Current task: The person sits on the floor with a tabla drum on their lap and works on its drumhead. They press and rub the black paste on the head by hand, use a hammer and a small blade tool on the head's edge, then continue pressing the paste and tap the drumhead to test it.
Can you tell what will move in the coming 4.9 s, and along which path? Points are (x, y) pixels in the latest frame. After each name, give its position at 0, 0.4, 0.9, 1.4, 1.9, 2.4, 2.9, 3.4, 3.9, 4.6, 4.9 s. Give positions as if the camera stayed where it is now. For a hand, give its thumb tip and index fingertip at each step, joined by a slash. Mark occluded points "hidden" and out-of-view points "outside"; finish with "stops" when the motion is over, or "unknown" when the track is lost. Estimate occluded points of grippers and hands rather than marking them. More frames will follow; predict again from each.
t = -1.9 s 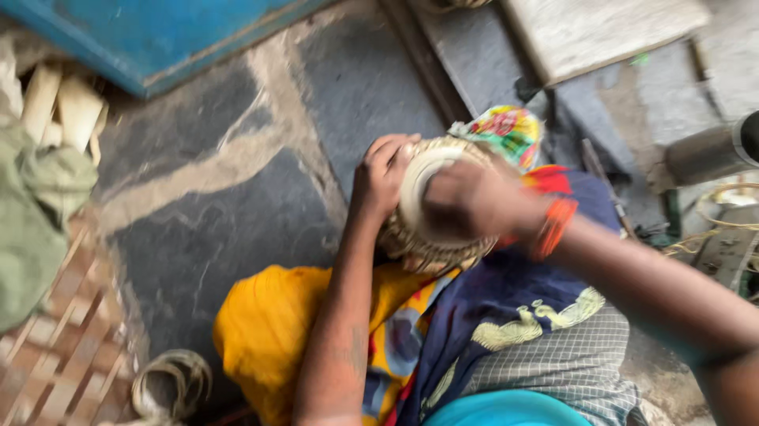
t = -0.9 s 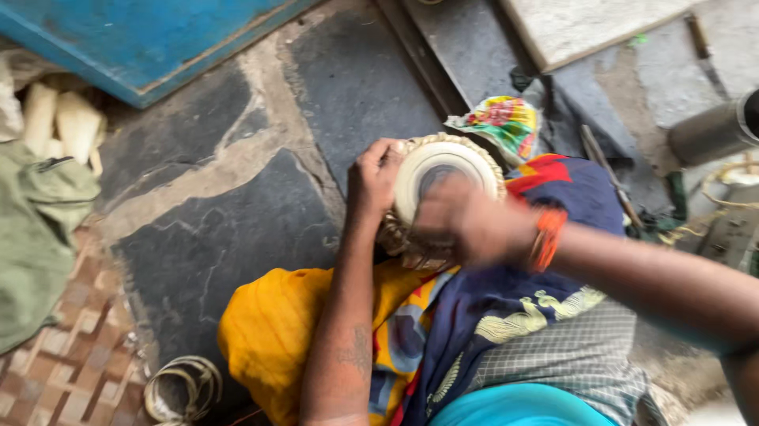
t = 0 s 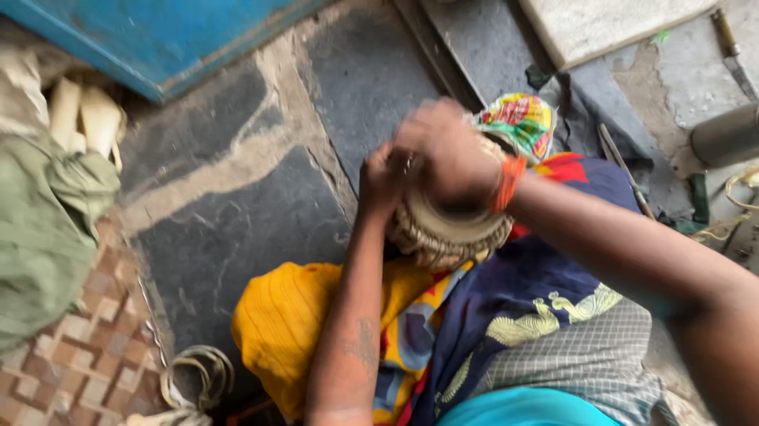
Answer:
small tabla drum with braided rim and black center: (451, 199) (455, 193) (446, 197) (434, 198) (401, 188) (389, 189) (394, 190) (401, 185) (410, 184) (416, 186) (419, 186)
left hand: (406, 146)/(414, 146) (402, 141)/(408, 142) (398, 153)/(393, 135) (440, 172)/(442, 150) (393, 93)/(387, 94) (411, 97)/(401, 95) (411, 98)/(406, 93) (389, 126)/(385, 112) (409, 124)/(404, 113) (402, 118)/(395, 112) (416, 127)/(411, 118)
right hand: (406, 197)/(405, 180) (410, 220)/(403, 205) (415, 179)/(418, 154) (445, 239)/(483, 153) (415, 237)/(445, 143) (412, 232)/(428, 141) (418, 234)/(435, 137) (423, 231)/(441, 131) (431, 230)/(452, 137) (437, 234)/(462, 139) (437, 235)/(463, 139)

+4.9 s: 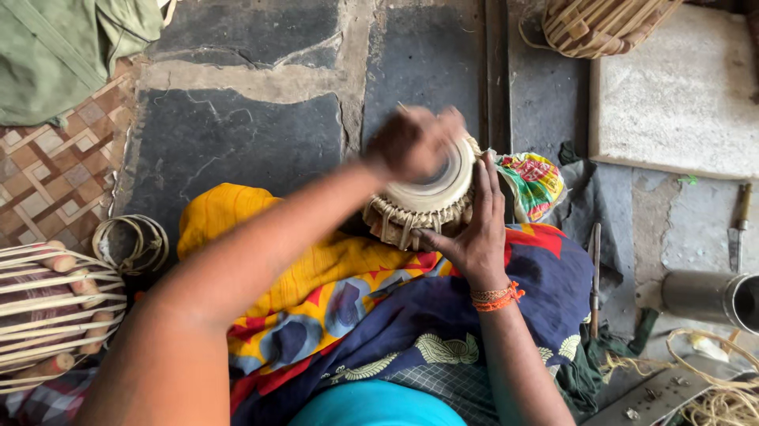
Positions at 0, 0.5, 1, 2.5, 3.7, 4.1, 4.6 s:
small tabla drum with braided rim and black center: (425, 183) (422, 184) (422, 178) (416, 171) (412, 173) stops
left hand: (451, 133)/(450, 123) (449, 124)/(446, 112) (449, 126)/(446, 115) (477, 128)/(474, 123) (469, 120)/(457, 114) (478, 127)/(475, 118) (473, 132)/(460, 119)
right hand: (417, 234)/(484, 163) (417, 232)/(484, 162) (417, 230)/(482, 163) (402, 229)/(477, 169) (397, 230)/(476, 157) stops

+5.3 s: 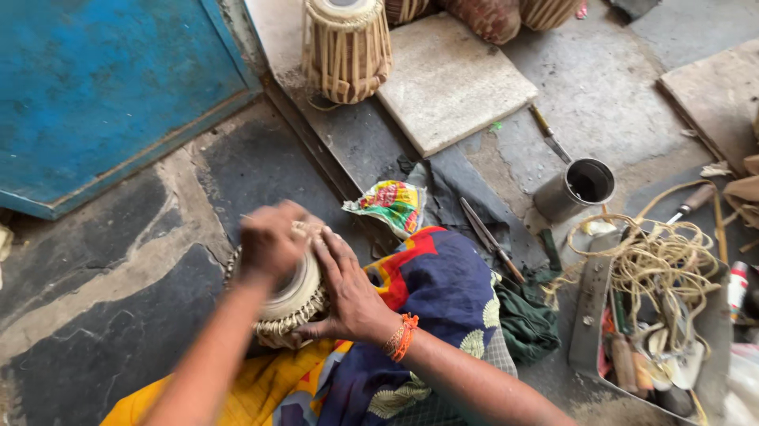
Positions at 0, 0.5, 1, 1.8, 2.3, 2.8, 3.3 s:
small tabla drum with braided rim and black center: (280, 286) (286, 287) (277, 281) (286, 290) (294, 290) (307, 289) (289, 284)
left hand: (297, 210)/(287, 212) (295, 213)/(286, 214) (321, 225)/(311, 223) (300, 214)/(290, 216) (324, 231)/(314, 234) (316, 249)/(310, 258) (322, 241)/(305, 237)
right hand: (299, 336)/(318, 240) (302, 336)/(322, 240) (301, 336)/(324, 238) (310, 334)/(329, 243) (319, 346)/(341, 246) (573, 234)/(623, 172) (331, 344)/(351, 251)

